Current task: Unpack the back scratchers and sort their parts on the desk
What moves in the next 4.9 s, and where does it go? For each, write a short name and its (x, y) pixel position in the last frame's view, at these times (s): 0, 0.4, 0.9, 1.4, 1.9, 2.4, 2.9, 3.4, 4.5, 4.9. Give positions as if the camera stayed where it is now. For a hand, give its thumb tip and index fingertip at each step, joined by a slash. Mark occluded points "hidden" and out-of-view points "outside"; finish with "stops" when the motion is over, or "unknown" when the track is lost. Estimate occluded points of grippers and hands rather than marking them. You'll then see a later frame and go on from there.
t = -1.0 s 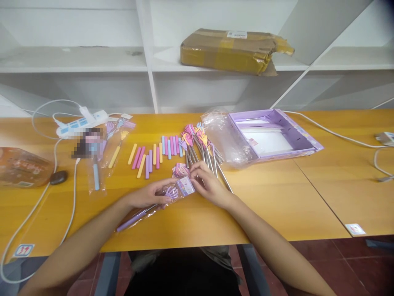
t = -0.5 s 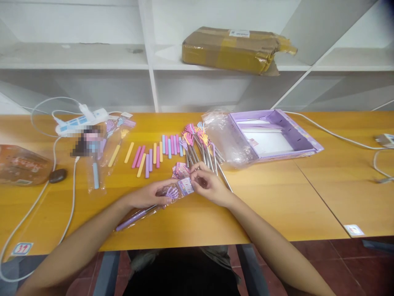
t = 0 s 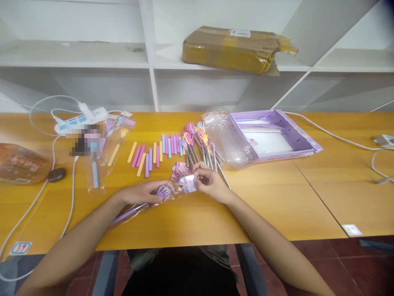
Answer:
purple-claw back scratcher: (153, 200) (147, 191) (186, 187) (183, 189) (169, 168) (192, 220) (187, 230) (192, 229) (193, 214) (194, 219)
purple handle grip: (123, 217) (120, 214) (169, 200) (163, 197) (157, 182) (171, 205) hidden hidden (171, 196) (168, 193)
clear plastic wrapper: (149, 204) (143, 196) (195, 175) (243, 140) (233, 127) (226, 135) (226, 135) hidden hidden hidden
pink and purple label card: (188, 184) (187, 176) stops
left hand: (166, 202)/(177, 189) (161, 189)/(167, 183) (170, 211)/(177, 210) (172, 211)/(177, 209) (170, 191)/(155, 187) (173, 199)/(181, 189) (170, 192)/(163, 202) (172, 189)/(166, 199) (168, 181)/(165, 189) (166, 178)/(164, 186)
right hand: (192, 181)/(193, 183) (194, 171)/(195, 170) (207, 161)/(206, 168) (251, 125)/(247, 130) (233, 121)/(243, 112) (169, 212)/(175, 217) (167, 212)/(181, 228) (173, 211)/(185, 230) (172, 196)/(178, 212) (173, 194)/(180, 212)

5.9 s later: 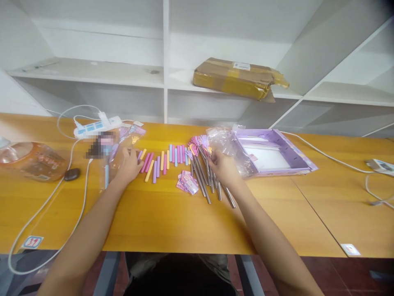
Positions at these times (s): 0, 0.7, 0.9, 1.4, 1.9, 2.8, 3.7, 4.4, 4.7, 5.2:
yellow-claw back scratcher: (134, 142) (134, 142) (133, 144) (187, 180) (188, 181) (174, 197) (171, 190) (180, 192) (195, 183) (188, 183)
yellow handle grip: hidden hidden (125, 152) (171, 196) (160, 210) (144, 229) (144, 223) (152, 222) (177, 195) (172, 195)
clear plastic wrapper: (133, 144) (133, 144) (138, 144) (190, 177) (185, 185) (172, 200) (167, 196) (175, 196) (224, 160) (261, 121)
pink and purple label card: (140, 132) (140, 132) (138, 130) (204, 162) (199, 169) (184, 180) (190, 176) (186, 177) stops
left hand: (141, 161)/(139, 152) (131, 157)/(127, 150) (125, 155)/(121, 147) (176, 198)/(180, 188) (179, 205)/(184, 182) (180, 189)/(183, 181) (175, 181)/(175, 179) (180, 196)/(178, 196) (179, 206)/(182, 205) (180, 204)/(181, 204)
right hand: (210, 158)/(213, 161) (208, 162)/(210, 166) (210, 162)/(213, 167) (198, 167)/(201, 166) (207, 168)/(202, 160) (192, 175)/(189, 174) (196, 171)/(197, 176) (194, 172)/(191, 179) (240, 153)/(230, 161) (250, 121)/(253, 123)

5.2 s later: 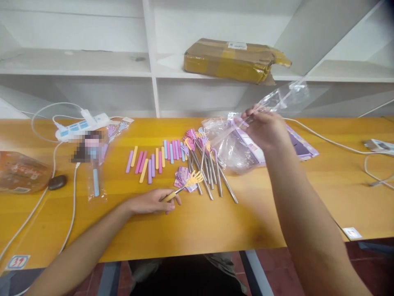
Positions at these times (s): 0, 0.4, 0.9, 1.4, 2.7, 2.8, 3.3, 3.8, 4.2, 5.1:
yellow-claw back scratcher: (185, 187) (184, 186) (185, 186) (186, 187) (187, 185) (188, 185) (186, 182) (197, 222) (196, 230) (202, 232)
yellow handle grip: (169, 197) (168, 196) (170, 196) (170, 196) (174, 193) (175, 193) (177, 191) (178, 212) stops
clear plastic wrapper: (262, 109) (224, 131) (220, 129) (220, 129) (221, 144) (221, 146) (220, 140) (229, 143) stops
left hand: (178, 208)/(179, 206) (177, 207)/(179, 205) (177, 207)/(179, 205) (176, 206)/(179, 205) (179, 203)/(180, 204) (179, 202)/(180, 205) (177, 197)/(179, 203) (174, 207)/(186, 196) (179, 202)/(175, 208) (178, 200)/(174, 209)
right hand: (249, 110)/(252, 112) (230, 129)/(238, 116) (214, 138)/(224, 121) (219, 141)/(232, 123) (211, 136)/(211, 128) (209, 137)/(212, 129) (219, 125)/(217, 119) (194, 240)/(201, 222) (176, 213)/(184, 227) (182, 213)/(193, 233)

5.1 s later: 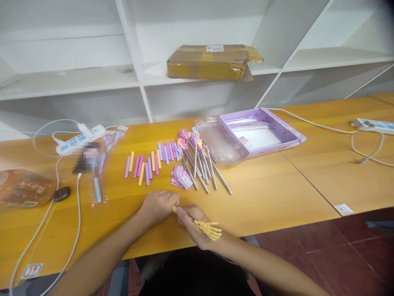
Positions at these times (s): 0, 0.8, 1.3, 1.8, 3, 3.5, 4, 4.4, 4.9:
yellow-claw back scratcher: (197, 222) (220, 160) (202, 161) (200, 163) (200, 158) stops
yellow handle grip: (175, 209) (116, 160) (130, 163) (126, 166) stops
blue-claw back scratcher: (95, 169) (95, 169) (95, 169) hidden (169, 199) (167, 204) (167, 207) (167, 206) (163, 219)
blue handle grip: (98, 190) (98, 190) (98, 190) hidden (147, 233) (145, 230) (144, 229) (143, 228) (136, 232)
clear plastic wrapper: (97, 179) (97, 179) (97, 179) (95, 169) (159, 213) (159, 213) (159, 214) (160, 213) (158, 220)
pink label card: hidden hidden (90, 154) (90, 155) (181, 175) (183, 178) (184, 180) (185, 180) (189, 170)
left hand: (175, 197)/(172, 206) (128, 166)/(117, 156) (135, 168)/(130, 158) (106, 167)/(91, 162) (177, 199)/(177, 181) (179, 200)/(179, 180) (179, 204)/(177, 181) (177, 203)/(177, 182) (175, 219)/(172, 217)
right hand: (177, 207)/(190, 224) (213, 157)/(220, 167) (204, 160)/(207, 160) (204, 160)/(205, 162) (188, 179)/(187, 166) (186, 179)/(184, 164) (188, 175)/(185, 164) (190, 174)/(188, 175) (192, 162)/(194, 169)

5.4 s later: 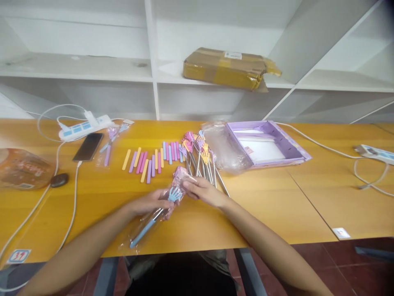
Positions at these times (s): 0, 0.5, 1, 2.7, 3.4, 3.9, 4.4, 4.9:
blue-claw back scratcher: (164, 207) (182, 189) (177, 192) (189, 255) (187, 242) (208, 255) (211, 261) (241, 258)
blue handle grip: (142, 234) (169, 205) (164, 205) hidden (170, 219) (163, 199) (141, 179) (123, 162)
clear plastic wrapper: (157, 216) (208, 147) (219, 129) (222, 143) stops
left hand: (175, 205)/(176, 204) (172, 220)/(176, 220) (173, 220)/(169, 215) unknown
right hand: (183, 186)/(185, 195) (212, 148)/(206, 152) (204, 143)/(203, 152) (170, 226)/(162, 203) (173, 218)/(173, 224) (195, 230)/(200, 246) (171, 211)/(173, 222) (208, 223)/(214, 243)

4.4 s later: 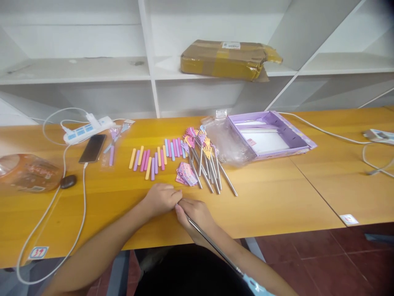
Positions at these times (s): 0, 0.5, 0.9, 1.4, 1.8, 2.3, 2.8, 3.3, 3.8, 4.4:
blue-claw back scratcher: (219, 251) (247, 246) (242, 168) (212, 158) (207, 159) (206, 167) (227, 161) (248, 168) (219, 172) (202, 151)
blue handle grip: (146, 176) (128, 161) (115, 151) (132, 153) (130, 156) (130, 156) (130, 156) (130, 156) (130, 156) hidden
packaged purple back scratcher: (113, 145) (113, 145) (113, 145) (113, 145) (111, 143) (114, 143) (114, 138) (117, 139) (121, 141) (128, 142)
left hand: (179, 190)/(172, 201) (137, 158)/(135, 165) (129, 160)/(117, 148) (131, 158)/(125, 149) (116, 157)/(112, 150) (116, 157)/(113, 153) (116, 155)/(115, 151) (119, 156)/(119, 152) (121, 156)/(120, 152) (129, 158)/(129, 153)
right hand: (177, 205)/(179, 216) (213, 214)/(220, 233) (230, 170)/(245, 176) (213, 165)/(217, 161) (217, 165)/(216, 165) (211, 170)/(217, 169) (221, 157)/(222, 154) (265, 143)/(249, 150) (218, 169)/(214, 178) (198, 142)/(208, 142)

